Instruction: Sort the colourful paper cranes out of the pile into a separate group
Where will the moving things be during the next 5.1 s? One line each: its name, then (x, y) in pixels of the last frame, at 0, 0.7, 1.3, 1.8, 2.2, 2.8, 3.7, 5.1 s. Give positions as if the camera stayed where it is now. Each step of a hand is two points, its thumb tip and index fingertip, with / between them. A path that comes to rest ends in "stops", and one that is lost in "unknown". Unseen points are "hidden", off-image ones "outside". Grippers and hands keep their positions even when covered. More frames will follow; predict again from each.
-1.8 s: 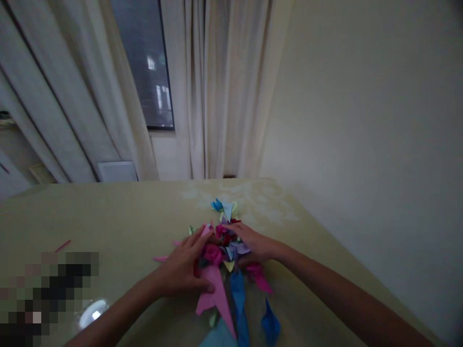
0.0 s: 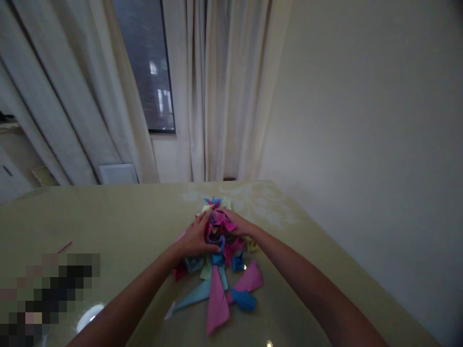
pile of colourful origami: (219, 243) (211, 246) (207, 242) (218, 246) (206, 247) (205, 236) (197, 226) (170, 240)
left hand: (218, 249)/(213, 211) (189, 270)/(189, 228) (177, 255)/(177, 211) (217, 275)/(225, 231) (176, 274)/(179, 228) (198, 255)/(205, 219) (196, 220)/(194, 196) (217, 276)/(229, 261)
right hand: (217, 238)/(213, 211) (248, 259)/(236, 218) (243, 242)/(234, 207) (224, 253)/(215, 230) (243, 271)/(227, 221) (218, 247)/(210, 217) (200, 223)/(200, 196) (231, 222)/(232, 218)

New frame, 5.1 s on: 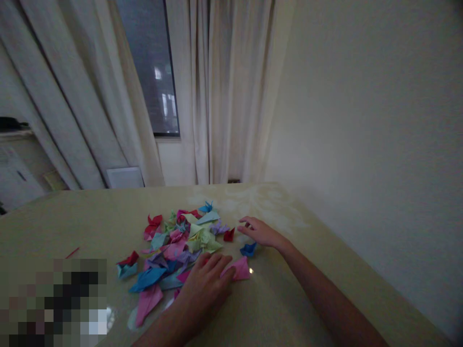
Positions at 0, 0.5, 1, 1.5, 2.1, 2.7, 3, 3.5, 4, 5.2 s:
small blue paper boat: (248, 250) (249, 252) (241, 238) (239, 230) (271, 240) hidden hidden hidden hidden (287, 273)
small red paper boat: (229, 235) hidden hidden hidden (231, 241) (253, 243) (252, 244) (260, 251) (269, 249) (269, 249)
lilac paper crane: (218, 229) (218, 229) (218, 229) (218, 229) (218, 229) (218, 229) (222, 230) (227, 231) (249, 227) (264, 223)
left hand: (225, 284)/(237, 269) (237, 253)/(243, 253) (237, 236)/(239, 238) (234, 228)/(234, 230) (226, 240)/(228, 243) (249, 249)/(251, 252) (233, 232)/(237, 230) (220, 233)/(223, 236) (240, 234)/(246, 233) (225, 275)/(225, 266)
right hand: (238, 226)/(239, 222) (250, 247)/(244, 240) (242, 244)/(241, 237) (244, 234)/(242, 232) (279, 238)/(275, 240) (253, 250)/(253, 249) (257, 246)/(256, 246) (260, 245)/(262, 244) (251, 226)/(252, 229) (267, 223)/(263, 224)

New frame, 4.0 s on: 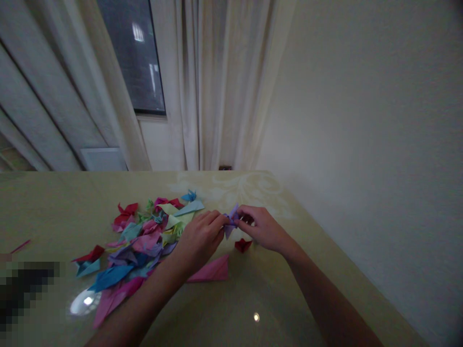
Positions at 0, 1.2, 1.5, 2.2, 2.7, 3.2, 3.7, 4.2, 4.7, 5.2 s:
small blue paper boat: hidden (269, 266) (269, 266) (269, 266) (262, 251) (260, 245) stops
lilac paper crane: (232, 221) (250, 213) stops
pink paper plane: (212, 271) (214, 259) (214, 253) (261, 329) (255, 315) (254, 316) (247, 330) stops
magenta paper crane: hidden hidden hidden (169, 274) (169, 274) (169, 274) (178, 266) (190, 256) (202, 262) (229, 227)
left hand: (222, 228)/(228, 226) (203, 270)/(204, 259) (209, 261)/(203, 260) (251, 314)/(250, 313) (257, 253)/(261, 248) (234, 311)/(241, 305) (177, 270)/(181, 254) (198, 263)/(194, 252) (198, 262)/(213, 239) (196, 252)/(204, 235)
right hand: (234, 220)/(235, 223) (254, 214)/(250, 215) (252, 214)/(248, 213) (252, 212)/(247, 206) (255, 209)/(251, 201) (255, 210)/(251, 201) (251, 212)/(247, 200) (218, 242)/(213, 235) (205, 266)/(200, 244) (231, 223)/(229, 224)

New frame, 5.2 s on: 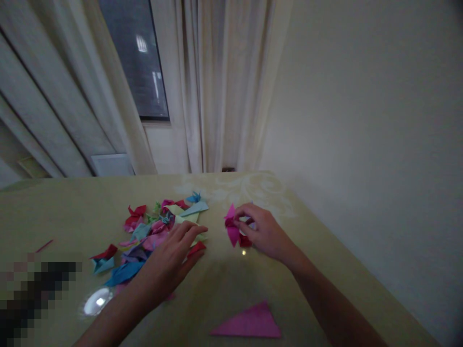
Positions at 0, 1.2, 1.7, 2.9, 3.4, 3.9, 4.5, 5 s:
magenta paper crane: (232, 225) hidden (266, 216) stops
small red paper boat: (196, 250) (216, 250) (225, 247) hidden hidden (232, 247) stops
pale green paper crane: (189, 230) (189, 230) hidden (192, 228) (211, 236) (236, 208) (236, 217) (236, 217)
pale green paper plane: hidden hidden hidden (195, 242) (196, 243) (197, 244) (179, 235) (222, 245)
left hand: (201, 249)/(208, 234) (210, 256)/(214, 248) (194, 241)/(199, 237) (195, 228)/(195, 218) (207, 237)/(207, 230) (189, 248)/(195, 242) (180, 218)/(180, 218) (199, 240)/(200, 223)
right hand: (234, 221)/(232, 222) (244, 218)/(243, 217) (227, 249)/(230, 249) (220, 238)/(222, 234) (220, 237)/(217, 238) (242, 210)/(239, 212) (234, 213)/(232, 210) (218, 245)/(221, 248)

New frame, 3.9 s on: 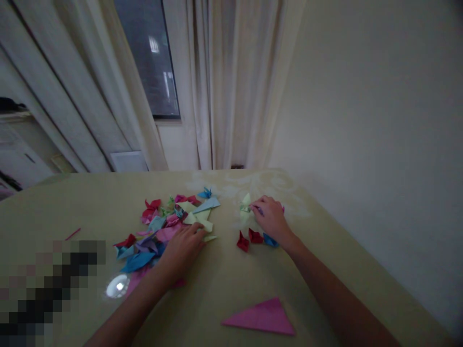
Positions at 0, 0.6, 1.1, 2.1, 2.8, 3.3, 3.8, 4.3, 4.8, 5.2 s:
pale green paper plane: (208, 238) (193, 228) (236, 239) (264, 312) (262, 294) (260, 292) (251, 304) (242, 320) (234, 314) (234, 314)
pale green paper pinwheel: (199, 218) (199, 218) (199, 218) (199, 218) (195, 212) (201, 205) (198, 195) (196, 193) (222, 208) (246, 180)
left hand: (201, 241)/(206, 237) (193, 212)/(193, 212) (213, 233)/(213, 217) (234, 335)/(243, 333) (206, 224)/(209, 219) (213, 209)/(211, 205) (206, 198)/(203, 200) (202, 194)/(201, 192) (211, 192)/(218, 190) (210, 227)/(214, 218)
right hand: (252, 207)/(249, 209) (246, 210)/(243, 206) (232, 239)/(234, 242) (268, 293)/(273, 293) (275, 286)/(277, 283) (274, 286)/(277, 284) (266, 296)/(267, 295) (262, 294)/(261, 284) (223, 209)/(225, 188) (247, 176)/(248, 173)

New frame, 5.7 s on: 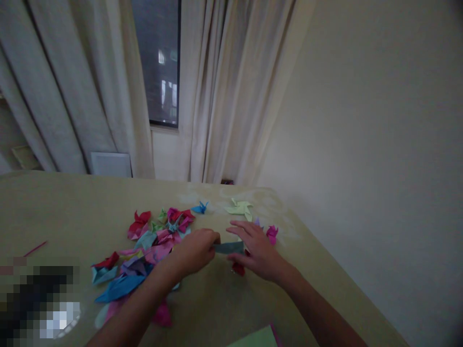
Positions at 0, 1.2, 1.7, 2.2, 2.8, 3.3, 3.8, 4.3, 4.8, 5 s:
light blue paper plane: (230, 248) (264, 327) outside outside stops
light blue paper crane: hidden (194, 223) (207, 225) (237, 256) (278, 225) (301, 240) (288, 248) (289, 243) (295, 242) (295, 242)
deep pink paper crane: hidden hidden hidden (198, 223) hidden hidden (195, 230) (213, 225) (251, 264) (248, 264)
left hand: (210, 250)/(218, 251) (202, 214)/(200, 213) (213, 216)/(213, 211) (244, 243)/(248, 245) (202, 235)/(206, 226) (191, 230)/(193, 229) (193, 232)/(198, 231) (217, 223)/(219, 217) (253, 257)/(251, 244) (247, 253)/(249, 247)
right hand: (228, 256)/(226, 232) (256, 318)/(254, 326) outside (248, 254)/(244, 247) (285, 228)/(278, 227) (299, 230)/(295, 232) (288, 238)/(283, 240) (293, 237)/(287, 234) (255, 263)/(247, 258) (254, 267)/(253, 270)

